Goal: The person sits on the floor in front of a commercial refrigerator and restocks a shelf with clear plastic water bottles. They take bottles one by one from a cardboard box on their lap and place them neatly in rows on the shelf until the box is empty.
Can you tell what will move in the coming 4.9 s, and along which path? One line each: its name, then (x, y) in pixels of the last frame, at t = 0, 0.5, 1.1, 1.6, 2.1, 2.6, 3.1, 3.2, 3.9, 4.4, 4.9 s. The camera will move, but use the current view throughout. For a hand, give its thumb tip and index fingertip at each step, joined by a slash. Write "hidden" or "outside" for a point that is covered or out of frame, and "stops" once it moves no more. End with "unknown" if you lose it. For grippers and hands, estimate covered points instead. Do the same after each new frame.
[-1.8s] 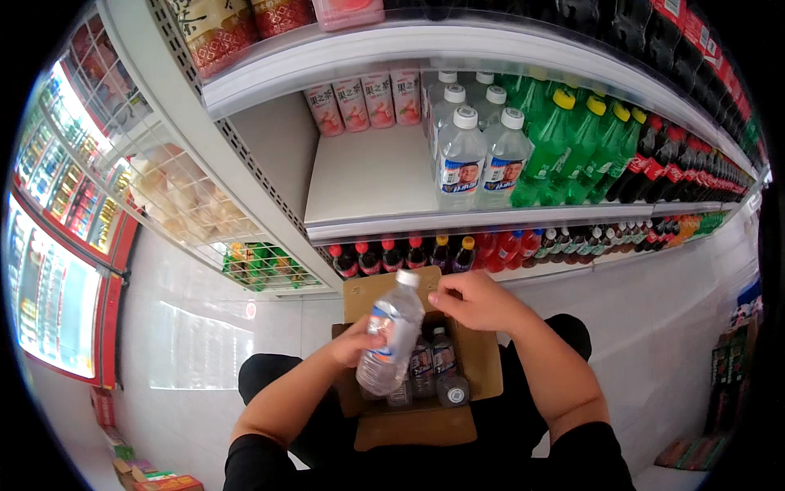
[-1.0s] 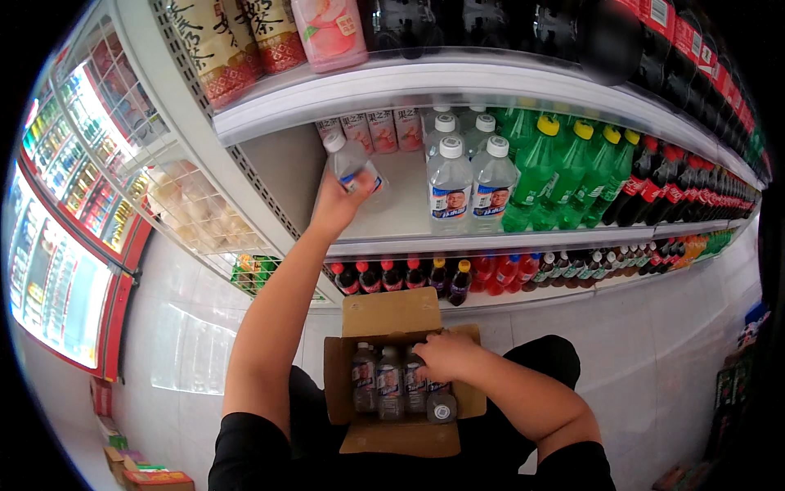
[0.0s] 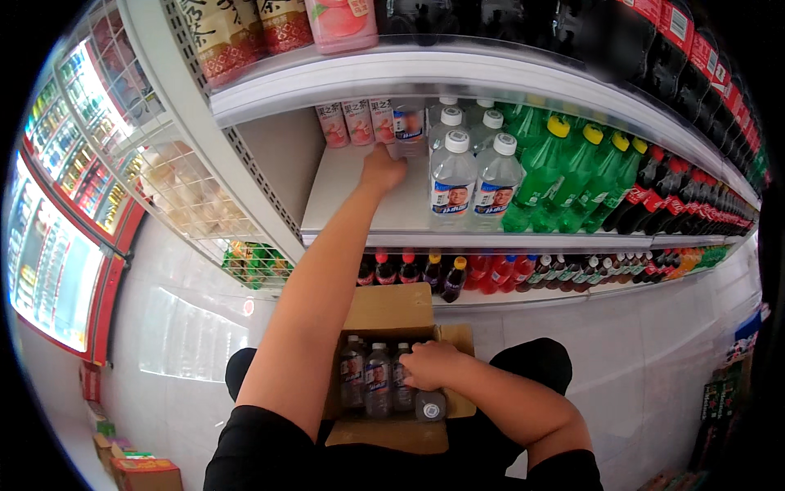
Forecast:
clear plastic water bottle: (430, 405) (430, 405) (425, 405) (380, 362) (332, 212) (407, 139) (408, 136) (391, 130) stops
left hand: (404, 159)/(385, 151) (357, 249)/(346, 218) (359, 311)/(365, 286) (381, 395)/(414, 356) (356, 234)/(345, 197) (418, 154)/(399, 127) (418, 161)/(396, 139) (413, 175)/(391, 151) (359, 366)/(361, 348) (366, 355)/(367, 336) (364, 355)/(366, 335)
right hand: (410, 385)/(409, 367) (417, 396)/(413, 374) (430, 414)/(418, 406) (421, 310)/(404, 323) (378, 349)/(378, 349) (385, 350)/(385, 343) (382, 363)/(383, 354) (383, 363)/(384, 354) (375, 361)/(382, 357) (288, 459)/(301, 470) (262, 457)/(254, 451)

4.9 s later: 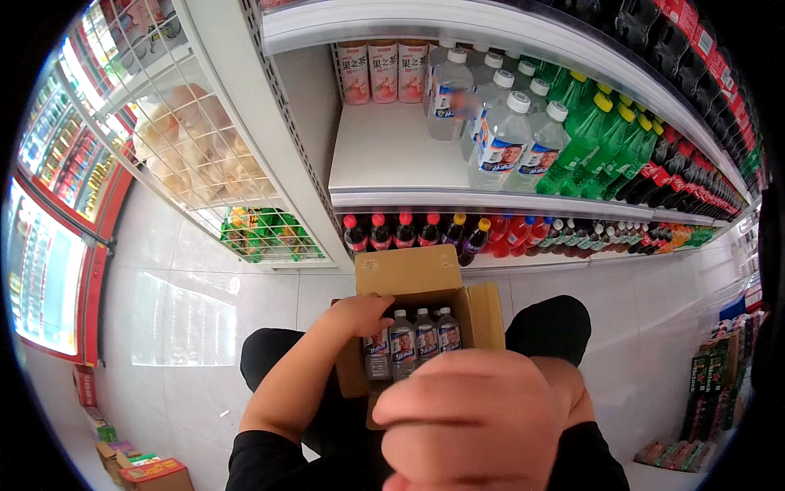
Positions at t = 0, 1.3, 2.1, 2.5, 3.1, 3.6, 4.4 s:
clear plastic water bottle: (402, 345) (399, 319) (441, 123) (439, 107) (451, 110) (459, 96) (459, 96)
left hand: (390, 323)/(388, 302) (396, 299)/(389, 282) (395, 282)/(391, 266) (398, 292)/(393, 271) (396, 301)/(392, 284) (390, 306)/(385, 291) (385, 306)/(379, 290)
right hand: (387, 464)/(397, 461) (396, 333)/(408, 294) (431, 140)/(468, 92) (412, 165)/(423, 119) (419, 173)/(431, 133) (404, 243)/(410, 232) (370, 356)/(369, 358)

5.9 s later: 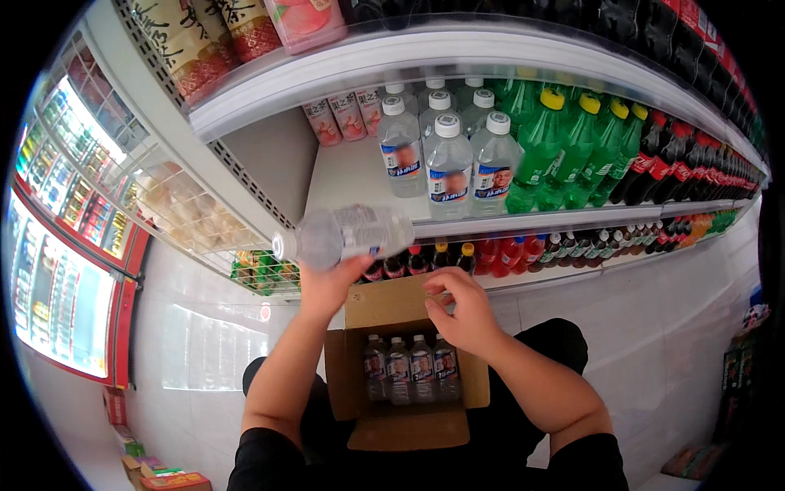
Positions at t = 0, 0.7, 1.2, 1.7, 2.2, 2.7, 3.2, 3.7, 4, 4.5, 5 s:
clear plastic water bottle: (346, 236) (397, 174) stops
clear plastic water bottle: (422, 368) (422, 368) (422, 368) (422, 368) (422, 368) (422, 368) (422, 368) (415, 366) (403, 384) (342, 323) (326, 167)
clear plastic water bottle: (446, 367) (446, 367) (446, 367) (448, 377) (454, 379) (455, 382) (453, 386) (449, 391) stops
left hand: (370, 259)/(352, 226) (405, 209)/(379, 170) (380, 328)/(383, 304) (382, 359)/(384, 335) (383, 361)/(386, 338) (385, 357)/(387, 336) (385, 356)/(384, 339) (380, 364)/(386, 338) (394, 404)/(418, 367) (329, 348)/(370, 317) (347, 181)/(328, 154)
right hand: (430, 305)/(430, 285) (415, 324)/(416, 310) (431, 384)/(430, 375) (428, 372)/(426, 358) (420, 360)/(420, 340) (420, 347)/(425, 339) (432, 384)/(427, 363) (430, 405)/(429, 397) (418, 377)/(429, 366) (413, 325)/(414, 338) (423, 366)/(430, 351)

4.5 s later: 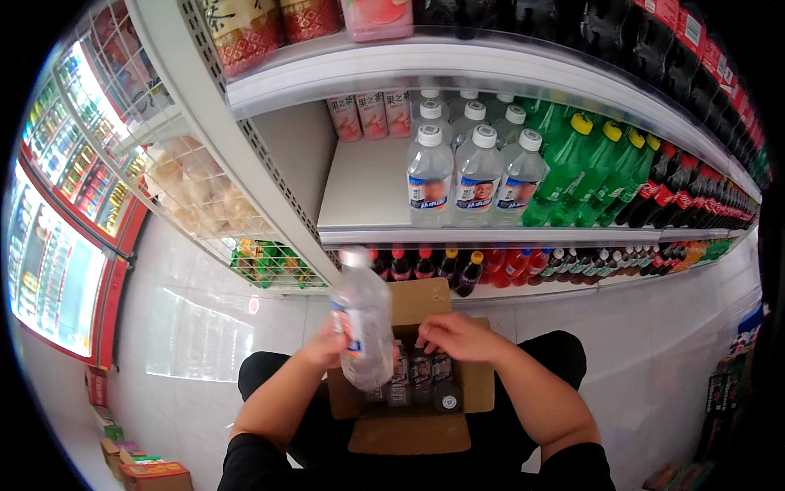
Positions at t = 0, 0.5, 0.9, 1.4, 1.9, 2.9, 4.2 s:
clear plastic water bottle: (363, 320) (352, 163) (385, 122) (385, 124) (392, 124) stops
clear plastic water bottle: (448, 398) (448, 398) (448, 398) (448, 398) (442, 403) (421, 353) (355, 129)
left hand: (342, 346)/(382, 317) (369, 179)/(351, 150) (395, 137)/(386, 128) (391, 145)/(366, 140) (373, 270)/(370, 246) (415, 385)/(435, 347) (357, 149)/(349, 140)
right hand: (423, 327)/(421, 340) (426, 368)/(432, 355) (426, 369)/(429, 354) (424, 381)/(426, 365) (445, 413)/(437, 407) (446, 317)/(435, 321) (427, 315)/(426, 313)

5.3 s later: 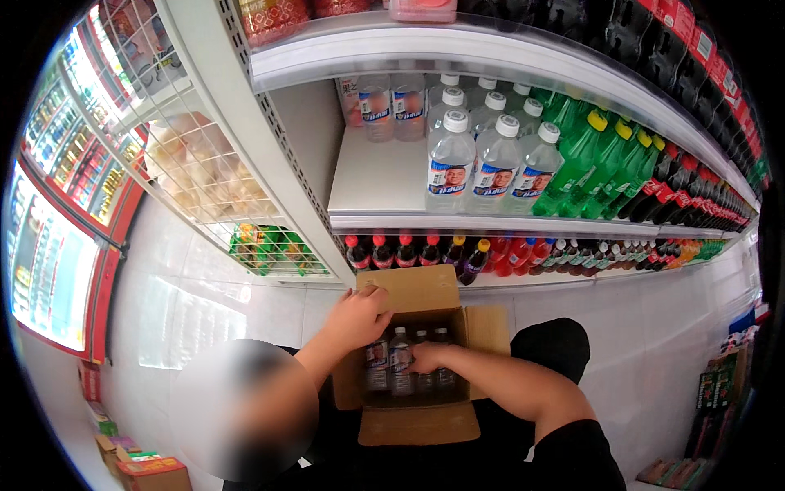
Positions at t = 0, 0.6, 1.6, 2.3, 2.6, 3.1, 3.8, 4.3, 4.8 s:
clear plastic water bottle: (401, 362) (402, 362) (409, 339) (340, 249) (324, 185) (341, 120) (330, 113) (346, 107) (346, 107)
left hand: (385, 316)/(383, 296) (378, 319)/(367, 302) (414, 315)/(425, 301) (366, 276)/(335, 230) (352, 209)/(325, 173) (342, 134)/(330, 119) (329, 150)/(327, 134) (387, 215)/(395, 185) (377, 335)/(378, 315)
right hand: (408, 371)/(412, 362) (389, 349)/(397, 345) (413, 336)/(418, 311) (462, 289)/(458, 286) (454, 293)/(454, 288) (447, 305)/(448, 299) (431, 328)/(430, 316) (432, 342)/(430, 328) (425, 377)/(421, 364)

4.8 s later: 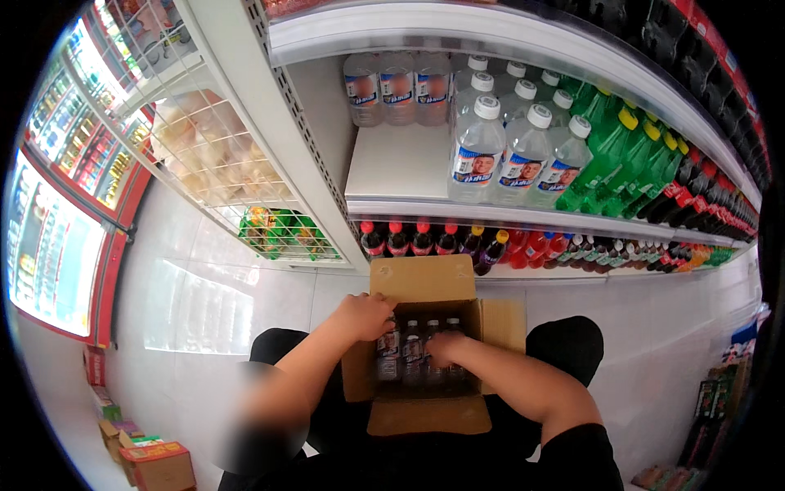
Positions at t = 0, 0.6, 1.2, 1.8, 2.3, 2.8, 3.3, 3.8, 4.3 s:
clear plastic water bottle: (388, 355) (389, 360) (384, 360) (411, 335) (405, 316) (386, 310) (383, 301) (389, 300) (381, 282)
clear plastic water bottle: hidden hidden hidden hidden hidden hidden (442, 358) (437, 359) (478, 321)
left hand: (390, 325)/(391, 304) (399, 325)/(398, 306) (409, 320)/(412, 300) (444, 318)/(435, 290) (433, 299)/(430, 286) (422, 287)/(415, 277) (413, 278)/(404, 266) (411, 273)/(404, 264) (383, 287)/(373, 245)
right hand: (435, 367)/(432, 355) (386, 337)/(393, 323) (383, 363)/(392, 333) (445, 297)/(437, 298) (407, 337)/(410, 318) (417, 330)/(422, 318) (439, 370)/(436, 358) (445, 377)/(440, 367) (502, 308)/(512, 299)

